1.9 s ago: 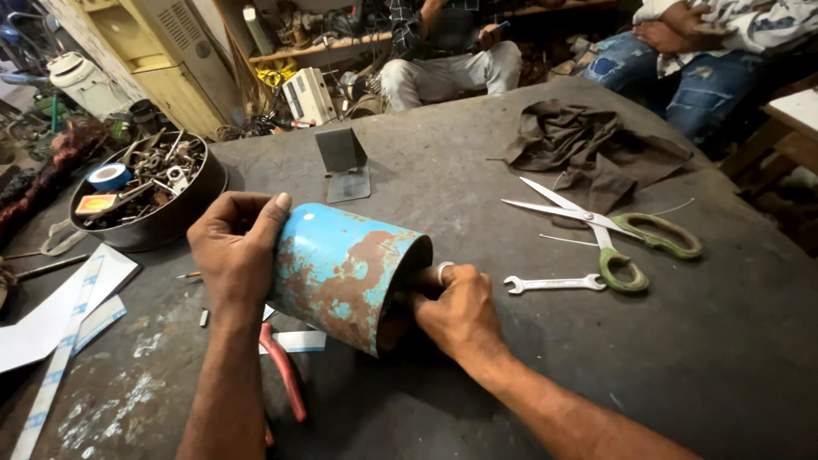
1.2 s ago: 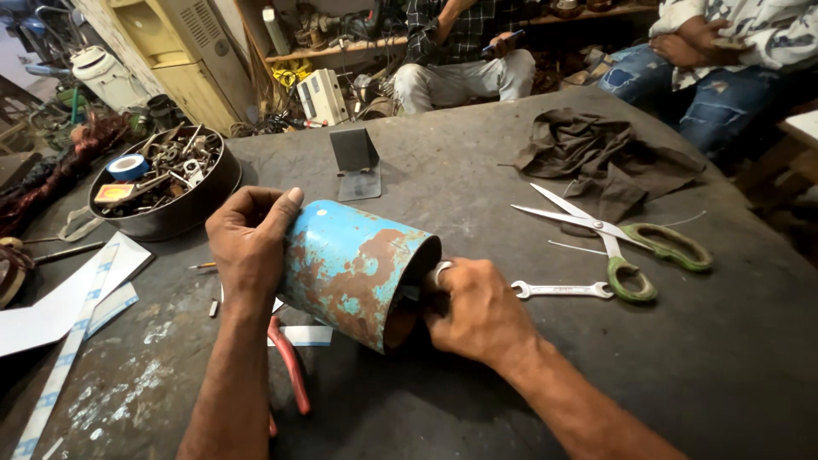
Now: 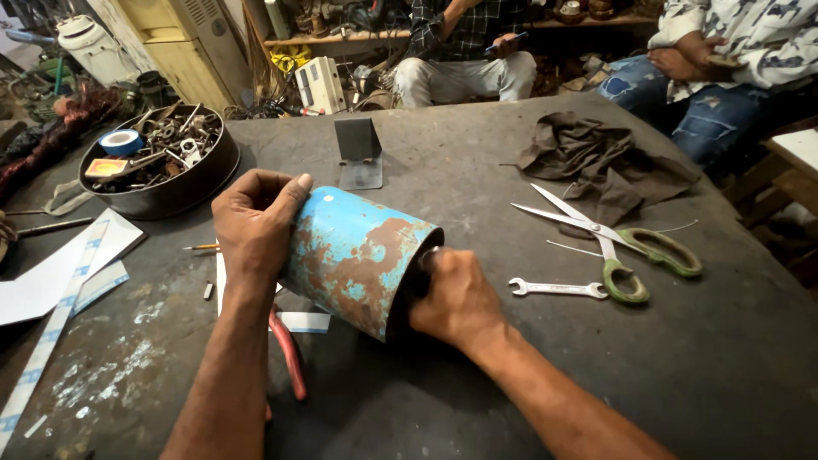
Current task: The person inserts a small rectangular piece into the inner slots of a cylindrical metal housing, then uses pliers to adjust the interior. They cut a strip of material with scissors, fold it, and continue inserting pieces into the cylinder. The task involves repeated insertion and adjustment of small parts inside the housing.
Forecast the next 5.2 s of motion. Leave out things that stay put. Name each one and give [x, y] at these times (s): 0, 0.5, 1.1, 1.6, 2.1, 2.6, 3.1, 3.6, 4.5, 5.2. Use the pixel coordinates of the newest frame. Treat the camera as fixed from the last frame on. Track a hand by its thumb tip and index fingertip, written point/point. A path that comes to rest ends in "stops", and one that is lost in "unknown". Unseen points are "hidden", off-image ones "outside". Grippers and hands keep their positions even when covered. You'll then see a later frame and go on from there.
rusty blue cylindrical motor housing: [362, 262] [361, 264] [363, 263] [354, 260] [420, 267] [422, 276] [423, 288] [423, 294] [415, 260] [361, 241]
left hand: [305, 179]/[300, 187] [305, 181]/[301, 187] [307, 183]/[303, 190] [282, 188]/[316, 194] [392, 273]/[380, 205] [365, 274]/[374, 198] [357, 288]/[382, 201] [352, 281]/[386, 208] [376, 317]/[348, 213] [321, 247]/[329, 222]
right hand: [427, 282]/[427, 276] [428, 292]/[429, 278] [433, 292]/[433, 274] [434, 230]/[412, 259] [467, 211]/[428, 238] [491, 214]/[457, 230] [490, 218]/[456, 242] [493, 220]/[453, 247] [474, 211]/[429, 232] [447, 210]/[404, 239]

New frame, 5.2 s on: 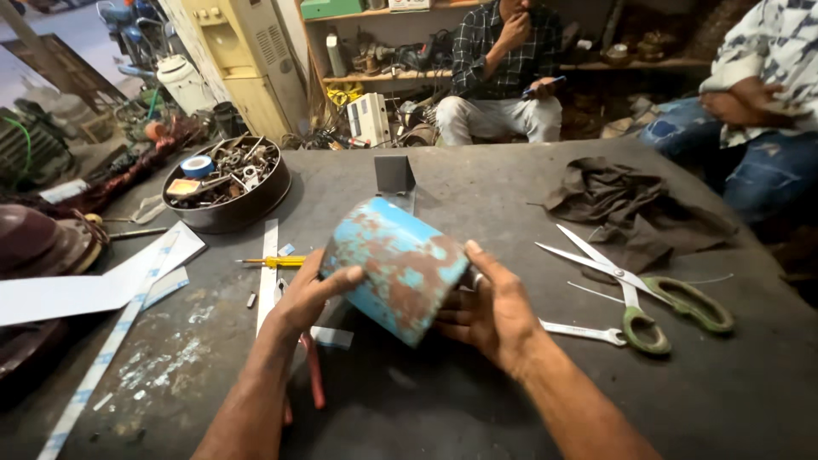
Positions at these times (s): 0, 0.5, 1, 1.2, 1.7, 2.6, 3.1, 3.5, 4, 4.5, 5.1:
rusty blue cylindrical motor housing: [394, 270] [405, 254] [391, 265] [386, 275] [385, 290] [386, 292] [384, 290] [388, 287] [373, 295] [376, 289] [378, 280]
red-handled pliers: [305, 358] [305, 358] [305, 358] [305, 358] [305, 358] [305, 358] [305, 358] [305, 358] [305, 358] [328, 377] [486, 369]
left hand: [357, 271]/[367, 249] [339, 243]/[364, 243] [318, 248]/[339, 251] [301, 251]/[329, 259] [322, 261]/[345, 269] [326, 264]/[349, 268] [327, 257]/[351, 266] [328, 258]/[346, 261] [317, 262]/[324, 231] [314, 254]/[329, 246] [318, 235]/[337, 248]
right hand: [473, 249]/[433, 271] [449, 306]/[460, 282] [451, 373]/[439, 325] [453, 374]/[444, 331] [443, 304]/[454, 263] [434, 297]/[445, 269] [434, 300]/[447, 266] [435, 302]/[443, 263] [286, 440]/[307, 407] [335, 423]/[360, 401] [507, 431]/[504, 374]

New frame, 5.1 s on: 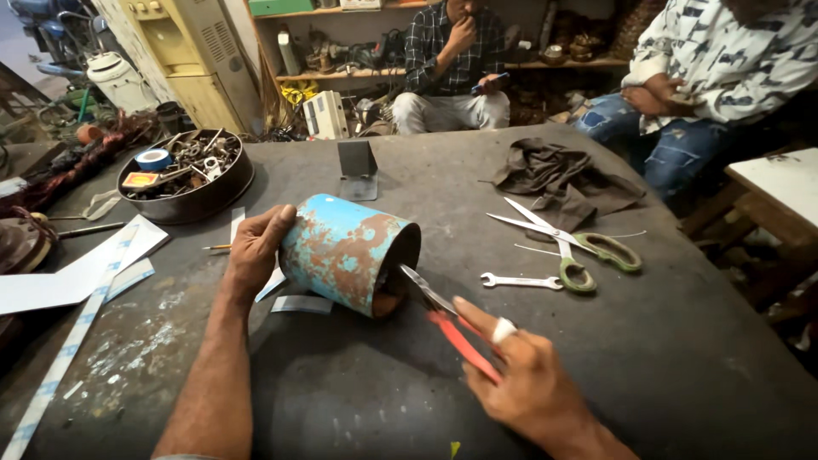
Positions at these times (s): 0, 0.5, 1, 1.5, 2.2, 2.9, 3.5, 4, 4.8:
rusty blue cylindrical motor housing: [348, 254] [351, 256] [352, 257] [355, 256] [350, 270] [348, 267] [344, 269] [358, 257] [328, 253]
red-handled pliers: [450, 322] [438, 319] [439, 314] [491, 304] [422, 369] [402, 368] [407, 358] [454, 321] [408, 308]
left hand: [289, 214]/[307, 227] [287, 212]/[305, 231] [289, 212]/[310, 228] [290, 210]/[308, 225] [297, 222]/[310, 220] [290, 218]/[299, 229] [293, 218]/[302, 230] [309, 199]/[318, 212] [269, 190]/[281, 207]
right hand: [470, 363]/[463, 314] [457, 348]/[439, 289] [464, 343]/[441, 294] [513, 339]/[511, 284] [434, 418]/[444, 346] [387, 428]/[419, 341] [401, 419]/[421, 335] [461, 371]/[464, 303] [429, 348]/[424, 301]

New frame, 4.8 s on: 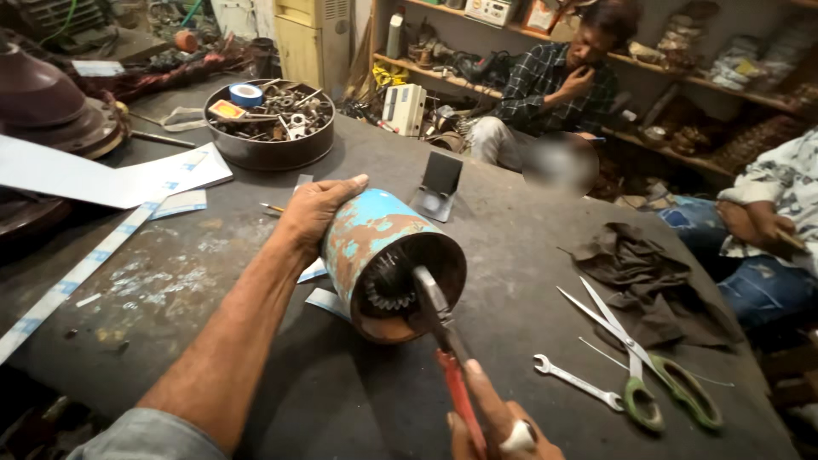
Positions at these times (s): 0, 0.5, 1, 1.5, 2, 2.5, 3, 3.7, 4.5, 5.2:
rusty blue cylindrical motor housing: [391, 263] [386, 266] [399, 288] [422, 306] [446, 311] [453, 311] [450, 309] [400, 292] [399, 292] [403, 298]
red-handled pliers: [452, 358] [454, 358] [546, 431] [564, 402] [567, 403] [569, 411] [579, 425] [571, 431] stops
left hand: [362, 178]/[365, 199] [358, 178]/[361, 197] [387, 201]/[387, 218] [376, 206]/[382, 208] [400, 197]/[391, 212] [426, 195]/[404, 198] [430, 203]/[411, 222] [351, 212]/[374, 231] [355, 212]/[380, 231] [357, 211]/[388, 230]
right hand: [460, 412]/[479, 364] [461, 407]/[469, 356] outside/[572, 416] [575, 457]/[623, 408] [581, 449]/[614, 408] [579, 453]/[612, 431] outside/[618, 453] outside/[392, 362] outside/[387, 365] outside/[395, 358]

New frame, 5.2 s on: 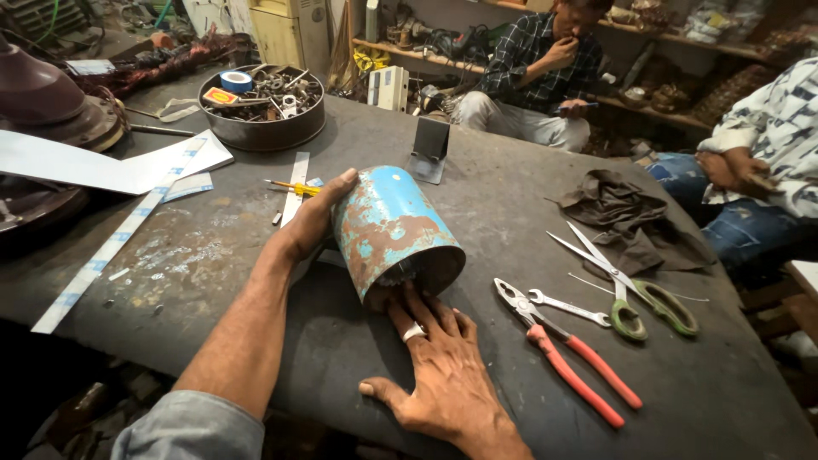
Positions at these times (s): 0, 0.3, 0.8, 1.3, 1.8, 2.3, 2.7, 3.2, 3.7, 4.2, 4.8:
red-handled pliers: [557, 342] [557, 342] [557, 342] [557, 342] [535, 321] [559, 257] [573, 221] stops
small white and blue insulation strip: [331, 257] [331, 257] [331, 257] [331, 257] [331, 257] [331, 257] [331, 257] [309, 254] [549, 207] [532, 220] [515, 225]
left hand: [348, 172]/[379, 190] [345, 173]/[375, 188] [347, 174]/[378, 195] [347, 176]/[379, 190] [347, 168]/[365, 196] [316, 156]/[328, 171] [312, 247]/[319, 219] [283, 259]/[291, 241] [515, 208]/[547, 204] [514, 220]/[543, 195] [539, 214]/[538, 204]
right hand: [363, 390]/[396, 296] [365, 383]/[403, 288] [369, 393]/[401, 299] [368, 390]/[400, 295] [534, 339]/[551, 313] [559, 273]/[572, 253] [580, 362]/[592, 338] [587, 357]/[600, 343] [570, 217]/[562, 213] [570, 228]/[561, 217] [570, 221]/[560, 218]

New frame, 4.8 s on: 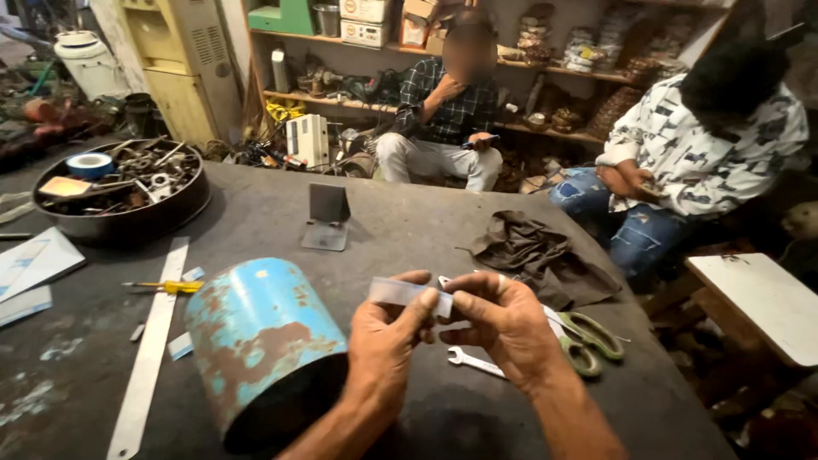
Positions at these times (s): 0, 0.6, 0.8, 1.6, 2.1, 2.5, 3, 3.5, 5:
small white and blue insulation strip: [410, 296] [419, 300] [419, 304] [413, 292] [420, 294] [428, 300] [429, 305] [448, 332] [417, 298]
left hand: [426, 293]/[427, 277] [436, 303]/[434, 289] [439, 305]/[435, 291] [432, 303]/[432, 292] [439, 307]/[436, 297] [449, 311]/[442, 298] [447, 317]/[442, 301] [437, 334]/[435, 335] [431, 305]/[430, 292]
right hand: [460, 293]/[450, 290] [465, 309]/[458, 305] [463, 310]/[456, 306] [465, 310]/[468, 285] [459, 311]/[472, 273] [460, 309]/[479, 274] [462, 310]/[486, 280] [460, 308]/[464, 290] [464, 316]/[466, 285]

